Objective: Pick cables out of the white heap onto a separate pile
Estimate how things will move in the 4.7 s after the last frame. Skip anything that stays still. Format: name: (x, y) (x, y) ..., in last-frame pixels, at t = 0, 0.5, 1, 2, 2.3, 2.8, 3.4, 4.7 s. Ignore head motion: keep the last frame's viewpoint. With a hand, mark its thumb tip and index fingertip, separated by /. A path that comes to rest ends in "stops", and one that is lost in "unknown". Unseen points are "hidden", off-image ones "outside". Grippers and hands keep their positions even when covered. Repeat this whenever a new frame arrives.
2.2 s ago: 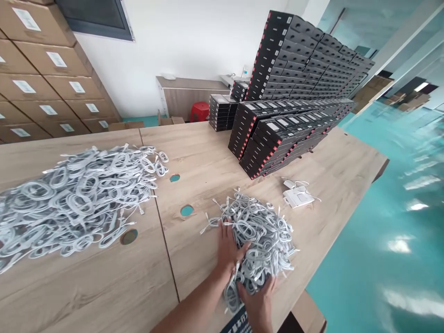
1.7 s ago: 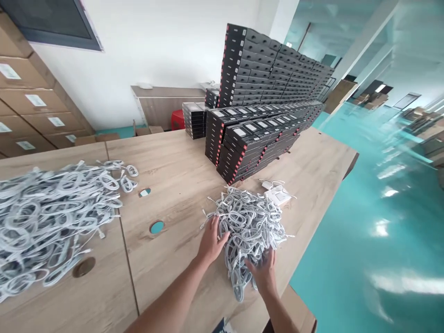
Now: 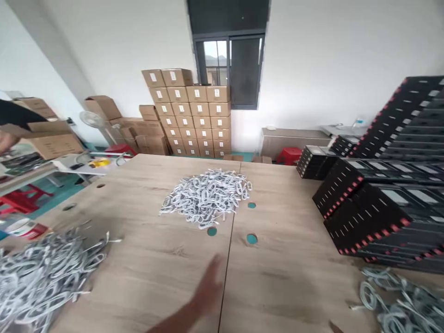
coiled white cable: hidden hidden (211, 202) (166, 321) stops
coiled white cable: hidden hidden hidden hidden hidden (233, 220) (218, 266) hidden
left hand: (224, 283)/(224, 258) (154, 264)/(144, 259) (155, 263)/(146, 258) (159, 262)/(148, 255) (159, 262)/(147, 256) (159, 264)/(147, 258) (161, 261)/(149, 255) unknown

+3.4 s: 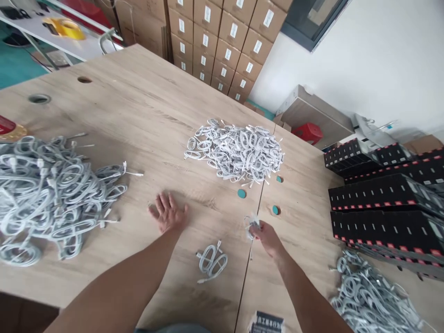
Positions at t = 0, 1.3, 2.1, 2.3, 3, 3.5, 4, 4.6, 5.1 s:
coiled white cable: hidden (254, 176) (246, 241) (232, 259) hidden hidden hidden hidden hidden
coiled white cable: hidden hidden hidden hidden hidden (257, 168) (246, 212) (240, 253) (213, 246)
right hand: (246, 227)/(250, 231) (253, 178)/(254, 175) (252, 243)/(249, 237) (238, 257)/(236, 248) (234, 202)/(240, 187) (255, 163)/(258, 162) (243, 213)/(242, 206) (239, 242)/(233, 250) (231, 202)/(230, 188)

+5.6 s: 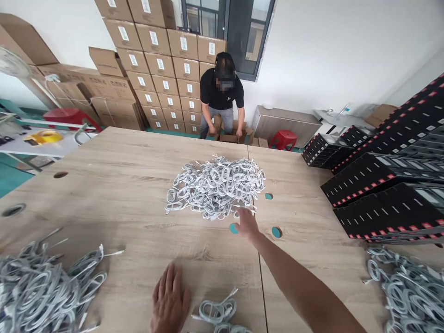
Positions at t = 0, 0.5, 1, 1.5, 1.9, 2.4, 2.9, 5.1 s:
coiled white cable: hidden (241, 217) (269, 228) (228, 326) hidden hidden hidden hidden
coiled white cable: hidden hidden hidden hidden (223, 211) (217, 234) (212, 247) hidden
left hand: (183, 286)/(179, 268) (183, 289)/(180, 270) (207, 294)/(208, 270) (219, 321)/(221, 321) (217, 327)/(216, 299) (218, 229)/(221, 234) (210, 249)/(209, 243) unknown
right hand: (235, 229)/(232, 214) (239, 212)/(237, 214) (266, 211)/(261, 214) outside (221, 213)/(220, 209) (226, 241)/(222, 238) (209, 233)/(214, 233) unknown

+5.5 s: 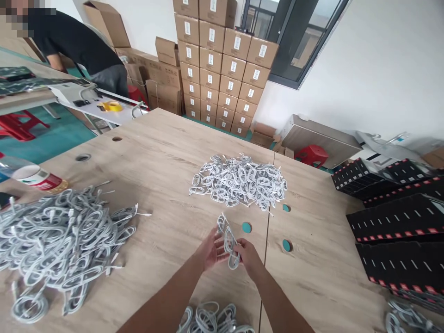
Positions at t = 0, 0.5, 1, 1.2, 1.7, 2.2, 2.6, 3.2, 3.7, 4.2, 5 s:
coiled white cable: (232, 252) (217, 309) (226, 296) (226, 296) hidden hidden hidden hidden hidden hidden hidden
coiled white cable: (223, 225) (221, 223) (219, 223) (212, 231) hidden hidden hidden hidden hidden hidden hidden
coiled white cable: hidden hidden (233, 201) (234, 224) (221, 298) hidden hidden hidden hidden hidden hidden
coiled white cable: hidden hidden hidden hidden hidden (226, 202) (213, 230) (184, 266) hidden hidden hidden
coiled white cable: hidden hidden hidden hidden hidden hidden (219, 208) (218, 249) hidden hidden hidden
left hand: (218, 227)/(224, 235) (215, 221)/(211, 221) (216, 228)/(215, 223) (208, 239)/(211, 232) (182, 298)/(188, 273) (188, 285)/(187, 262) (215, 224)/(212, 225) (179, 271)/(182, 268) (184, 256)/(174, 241) (191, 253)/(177, 238) (191, 249)/(178, 236)
right hand: (232, 246)/(234, 246) outside/(233, 331) (235, 207)/(230, 205) (234, 230)/(233, 229) (227, 240)/(225, 236) (222, 202)/(222, 201) (223, 226)/(221, 224) (220, 254)/(224, 257) (260, 198)/(262, 193) (267, 191)/(267, 181) (234, 300)/(233, 284)

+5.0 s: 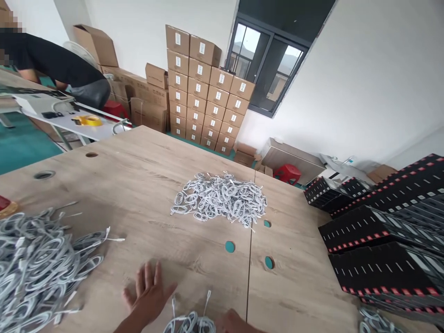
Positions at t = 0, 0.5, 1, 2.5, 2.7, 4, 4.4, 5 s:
coiled white cable: hidden (238, 205) (243, 215) hidden hidden hidden hidden hidden
left hand: (171, 278)/(157, 263) (169, 283)/(156, 267) (170, 283)/(157, 267) (169, 283)/(156, 265) (169, 285)/(156, 266) (171, 281)/(158, 264) (170, 285)/(157, 266) (169, 287)/(157, 269)
right hand: outside/(218, 315) (236, 207)/(243, 203) (240, 213)/(241, 213) (236, 207)/(238, 210) (234, 202)/(234, 206) outside unknown

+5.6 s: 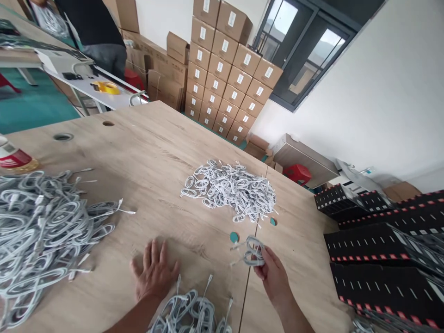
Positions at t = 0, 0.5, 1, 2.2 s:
right hand: (259, 250)/(253, 251) (227, 207)/(232, 192) unknown

